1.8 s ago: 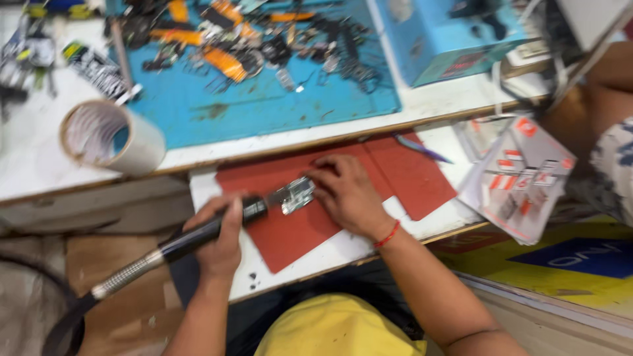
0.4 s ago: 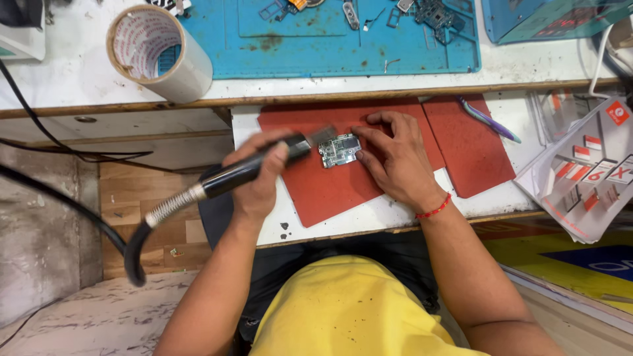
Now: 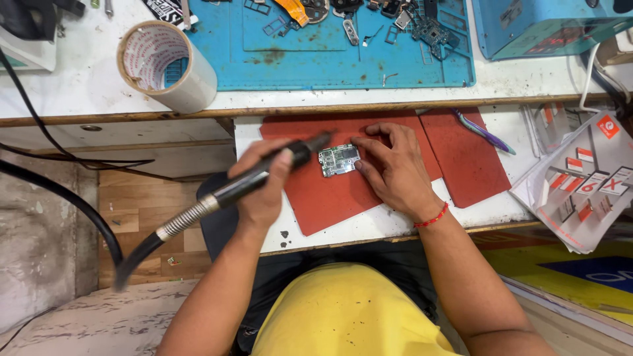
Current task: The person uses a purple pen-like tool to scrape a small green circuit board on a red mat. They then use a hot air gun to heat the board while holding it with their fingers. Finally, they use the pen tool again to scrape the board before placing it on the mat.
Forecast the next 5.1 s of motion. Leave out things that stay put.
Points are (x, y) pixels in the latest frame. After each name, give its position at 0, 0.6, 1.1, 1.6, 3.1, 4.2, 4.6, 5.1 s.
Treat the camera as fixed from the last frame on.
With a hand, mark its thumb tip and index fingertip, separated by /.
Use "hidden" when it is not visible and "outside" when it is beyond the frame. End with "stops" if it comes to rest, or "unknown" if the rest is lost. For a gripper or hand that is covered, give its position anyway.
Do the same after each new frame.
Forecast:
black hot air gun: (259, 176) (272, 186) (263, 181) (254, 172) (265, 183) (265, 183) (257, 175) (266, 183)
left hand: (287, 155)/(286, 145) (304, 173)/(304, 161) (293, 161)/(293, 152) (282, 150)/(279, 142) (301, 174)/(301, 161) (299, 169)/(299, 160) (287, 156)/(288, 152) (301, 172)/(300, 161)

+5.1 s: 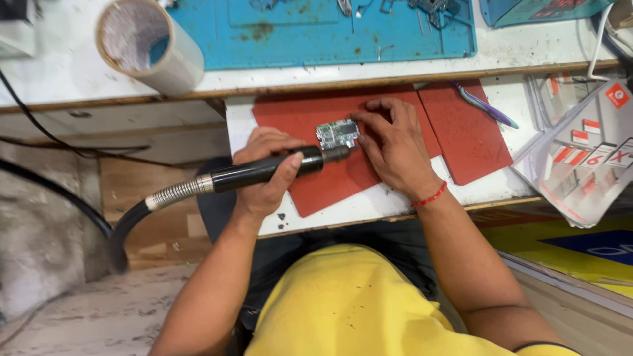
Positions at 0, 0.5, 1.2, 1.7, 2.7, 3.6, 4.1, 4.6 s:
black hot air gun: (265, 170) (266, 171) (263, 165) (257, 160) (271, 173) (269, 175) (262, 170) (249, 170)
small green circuit board: (337, 134) (339, 143) (340, 144) (340, 144) (339, 140) (338, 141) (338, 143) (334, 147)
left hand: (300, 158)/(299, 147) (297, 153)/(295, 144) (290, 147)/(286, 135) (285, 140)/(281, 128) (304, 157)/(300, 147) (306, 161)/(303, 148) (294, 150)/(292, 139) (279, 149)/(276, 138)
right hand: (362, 140)/(356, 118) (364, 147)/(358, 127) (363, 147)/(356, 125) (361, 147)/(355, 124) (362, 146)/(355, 124) (363, 146)/(355, 124) (364, 144)/(357, 122) (360, 148)/(352, 131)

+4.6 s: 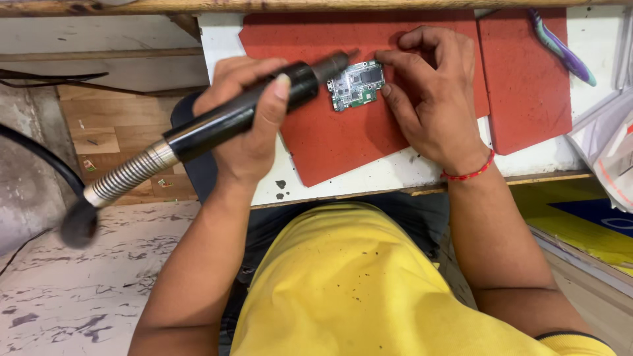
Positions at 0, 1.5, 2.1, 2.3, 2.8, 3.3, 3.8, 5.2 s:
black hot air gun: (242, 113) (252, 133) (272, 144) (268, 143) (240, 130) (258, 130) (266, 143) (254, 126)
small green circuit board: (356, 85) (362, 88) (358, 81) (360, 80) (369, 77) (363, 85) (355, 87) (357, 92)
left hand: (284, 86)/(280, 68) (297, 117)/(296, 101) (313, 119)/(307, 101) (304, 116)/(299, 96) (283, 108)/(278, 88) (309, 121)/(303, 97) (310, 119)/(300, 96) (307, 113)/(299, 91)
right hand: (391, 88)/(384, 63) (392, 92)/(386, 61) (391, 86)/(384, 54) (393, 86)/(387, 55) (398, 84)/(394, 46) (391, 88)/(389, 54) (383, 97)/(381, 62) (384, 98)/(380, 65)

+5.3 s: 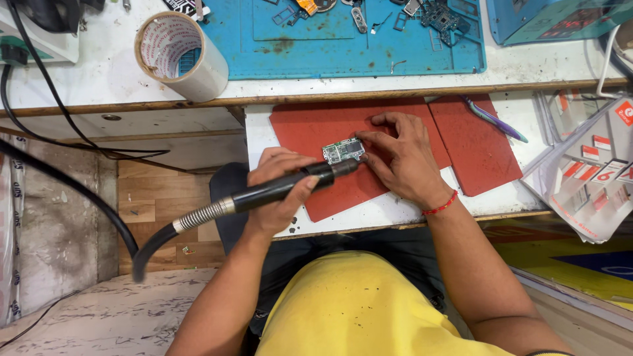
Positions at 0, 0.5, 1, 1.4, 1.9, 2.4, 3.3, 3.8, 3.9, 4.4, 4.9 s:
black hot air gun: (281, 189) (271, 184) (271, 182) (280, 181) (276, 183) (271, 177) (266, 202) (269, 205) (254, 190) (254, 193) (261, 202)
left hand: (314, 175)/(308, 158) (306, 169)/(301, 157) (305, 166)/(298, 153) (317, 171)/(306, 152) (312, 171)/(306, 156) (304, 167)/(300, 153) (300, 190)/(295, 170) (300, 188)/(293, 175) (289, 179)/(280, 166) (291, 179)/(281, 162) (294, 185)/(284, 167)

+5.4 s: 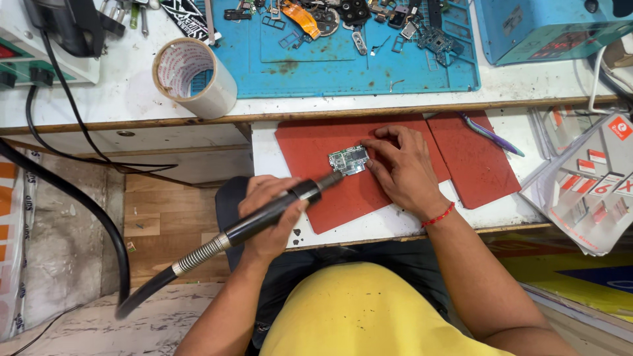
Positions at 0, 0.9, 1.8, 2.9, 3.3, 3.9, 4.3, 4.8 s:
black hot air gun: (271, 214) (272, 214) (266, 201) (277, 205) (260, 203) (245, 208) outside (12, 11)
left hand: (304, 197)/(295, 180) (307, 200)/(297, 180) (305, 196)/(292, 179) (307, 198)/(297, 182) (299, 193)/(286, 174) (222, 217)/(232, 198) (36, 71)/(52, 53) (74, 91)/(109, 90)
right hand: (370, 164)/(365, 143) (368, 163)/(363, 141) (368, 164)/(362, 142) (367, 165)/(362, 143) (364, 166)/(361, 139) (328, 193)/(346, 148) (411, 179)/(443, 144) (456, 145)/(473, 132)

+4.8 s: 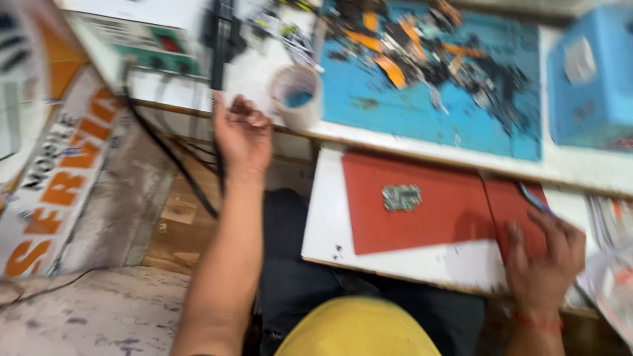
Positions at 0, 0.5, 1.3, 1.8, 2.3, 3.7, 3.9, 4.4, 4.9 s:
black hot air gun: (222, 40) (249, 88) stops
small green circuit board: (401, 198) (417, 218) (406, 218) (408, 215) (408, 215) (409, 215) (411, 217) (409, 216) (414, 213)
purple toothbrush-like tool: (536, 201) (565, 218) (450, 218) (417, 229) (422, 217) (444, 213) (440, 214) (436, 212) (423, 215)
left hand: (216, 96)/(238, 102) (409, 241)/(400, 202) (401, 238)/(396, 211) (402, 240)/(388, 206) (400, 233)/(393, 205) (398, 238)/(388, 213) (399, 238)/(384, 214) (401, 241)/(387, 208) (399, 236)/(389, 204)
right hand: (513, 227)/(533, 220) (542, 237)/(566, 223) (455, 252)/(458, 232) (428, 268)/(417, 235) (440, 259)/(423, 220) (438, 259)/(428, 221) (440, 256)/(428, 220) (434, 262)/(417, 226) (428, 263)/(408, 227)

